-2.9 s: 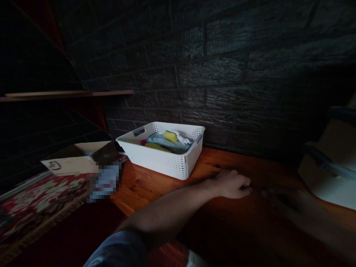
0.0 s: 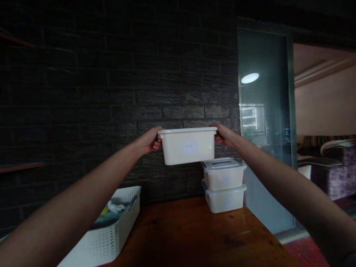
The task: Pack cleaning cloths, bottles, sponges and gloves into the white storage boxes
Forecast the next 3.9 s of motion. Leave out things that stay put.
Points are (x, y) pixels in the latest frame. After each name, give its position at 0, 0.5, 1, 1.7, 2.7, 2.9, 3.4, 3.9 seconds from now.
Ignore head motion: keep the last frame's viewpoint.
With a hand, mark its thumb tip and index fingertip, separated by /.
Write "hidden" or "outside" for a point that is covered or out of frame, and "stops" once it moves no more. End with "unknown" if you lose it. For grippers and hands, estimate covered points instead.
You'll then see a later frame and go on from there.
white plastic storage box: (189, 148) (177, 205) (175, 222) (175, 229) (175, 231) (175, 230) (175, 232) (175, 236)
gray box lid with handle: (187, 131) (172, 180) (173, 196) (171, 201) (172, 201) (172, 201) (172, 202) (172, 205)
left hand: (166, 133)/(162, 136) (146, 185)/(147, 189) (146, 202)/(152, 195) (146, 210)/(151, 206) (146, 211)/(149, 209) (146, 211)/(149, 208) (144, 211)/(151, 205) (139, 210)/(151, 204)
right hand: (208, 124)/(210, 132) (197, 168)/(197, 169) (199, 188)/(194, 187) (200, 193)/(194, 197) (202, 194)/(194, 198) (202, 194)/(194, 197) (202, 195)/(194, 198) (202, 195)/(197, 193)

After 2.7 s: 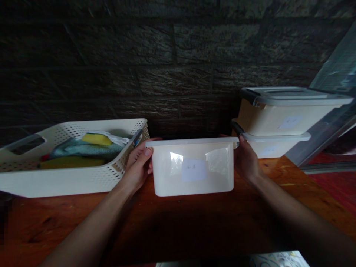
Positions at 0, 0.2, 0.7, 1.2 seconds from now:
left hand: (152, 149)/(158, 146) (152, 149)/(158, 145) (149, 150)/(159, 141) (140, 149)/(160, 140)
right hand: (239, 136)/(221, 139) (239, 137)/(221, 138) (238, 137)/(221, 139) (241, 138)/(227, 134)

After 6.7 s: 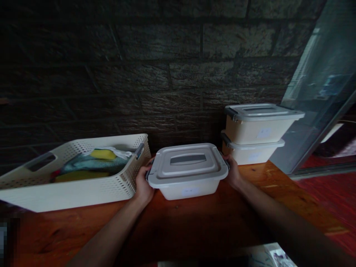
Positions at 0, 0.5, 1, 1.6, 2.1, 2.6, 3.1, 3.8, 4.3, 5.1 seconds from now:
white plastic storage box: (189, 188) (190, 192) (193, 171) stops
gray box lid with handle: (188, 162) (187, 162) (188, 161) (189, 155) (199, 140) (237, 126) (283, 128) (319, 179) (286, 193) (267, 187)
left hand: (151, 167)/(158, 159) (146, 162)/(152, 157) (153, 162)/(153, 159) (146, 153)/(150, 150) (140, 137)/(156, 137) (181, 124)/(179, 116) (232, 136)/(223, 130) (251, 182)/(267, 180) (238, 196)/(247, 198) (225, 189)/(236, 190)

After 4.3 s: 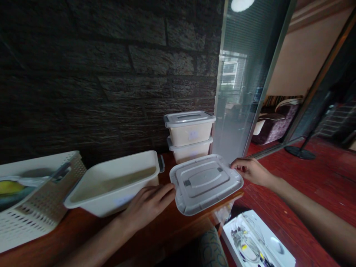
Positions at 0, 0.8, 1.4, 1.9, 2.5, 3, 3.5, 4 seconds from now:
white plastic storage box: (116, 184) (116, 184) (116, 184) (116, 184) (116, 184) (116, 184) (126, 190) (125, 201)
gray box lid with handle: (205, 182) (202, 180) (201, 181) (198, 180) (198, 180) (178, 183) stops
left hand: (163, 195)/(174, 194) (166, 192)/(177, 190) (167, 192)/(177, 191) (182, 194)/(184, 192) (182, 196)/(183, 196) (85, 175)/(93, 172) (89, 184)/(99, 172) (81, 198)/(91, 179)
right hand: (235, 170)/(232, 171) (229, 171)/(224, 173) (229, 170)/(223, 174) (213, 187)/(206, 179) (211, 192)/(204, 189) (165, 163)/(164, 159) (154, 163)/(153, 156) (158, 169)/(156, 161)

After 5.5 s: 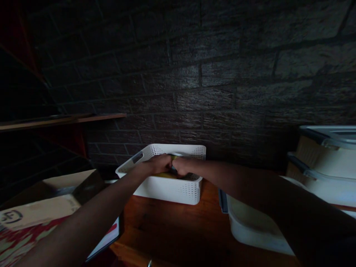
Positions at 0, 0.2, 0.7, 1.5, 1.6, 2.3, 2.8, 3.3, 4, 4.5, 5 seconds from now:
teal cleaning cloth with gray trim: (172, 169) (172, 169) (165, 154) (268, 144) (282, 153) (295, 154) (284, 154) (281, 150) (292, 149) (296, 155) (284, 156)
left hand: (168, 171)/(169, 171) (171, 168)/(170, 167) (169, 146)/(165, 146) (229, 95)/(223, 103) (237, 100)/(233, 108) (243, 118)/(240, 121) (235, 119)/(233, 123) (239, 120)/(237, 124) (247, 114)/(245, 122) (245, 115)/(241, 128) (234, 120)/(229, 120)
right hand: (173, 175)/(174, 171) (172, 173)/(174, 170) (172, 138)/(175, 138) (327, 76)/(308, 100) (351, 85)/(333, 108) outside outside outside outside outside outside

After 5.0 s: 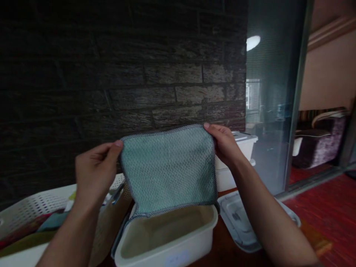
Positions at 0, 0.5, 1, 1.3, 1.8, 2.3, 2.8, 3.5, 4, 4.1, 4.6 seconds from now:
teal cleaning cloth with gray trim: (170, 170) (181, 203) (162, 201) (170, 182) (169, 169) (171, 166) (162, 168) (158, 174) (166, 171) (165, 167) (165, 174)
left hand: (124, 146)/(126, 145) (165, 166)/(170, 174) (143, 150)/(152, 154) (135, 151)/(140, 154) (122, 145)/(124, 153) (117, 143)/(119, 157) (104, 141)/(112, 153) (109, 144)/(113, 145) (115, 144)/(123, 151) (116, 144)/(123, 154) (128, 150)/(132, 144)
right hand: (205, 125)/(209, 137) (170, 168)/(169, 176) (176, 182)/(185, 184) (192, 147)/(193, 156) (203, 129)/(204, 140) (209, 121)/(200, 125) (202, 127)/(200, 136) (199, 127)/(194, 138) (199, 134)/(203, 138) (198, 134)/(201, 138) (192, 141)/(194, 132)

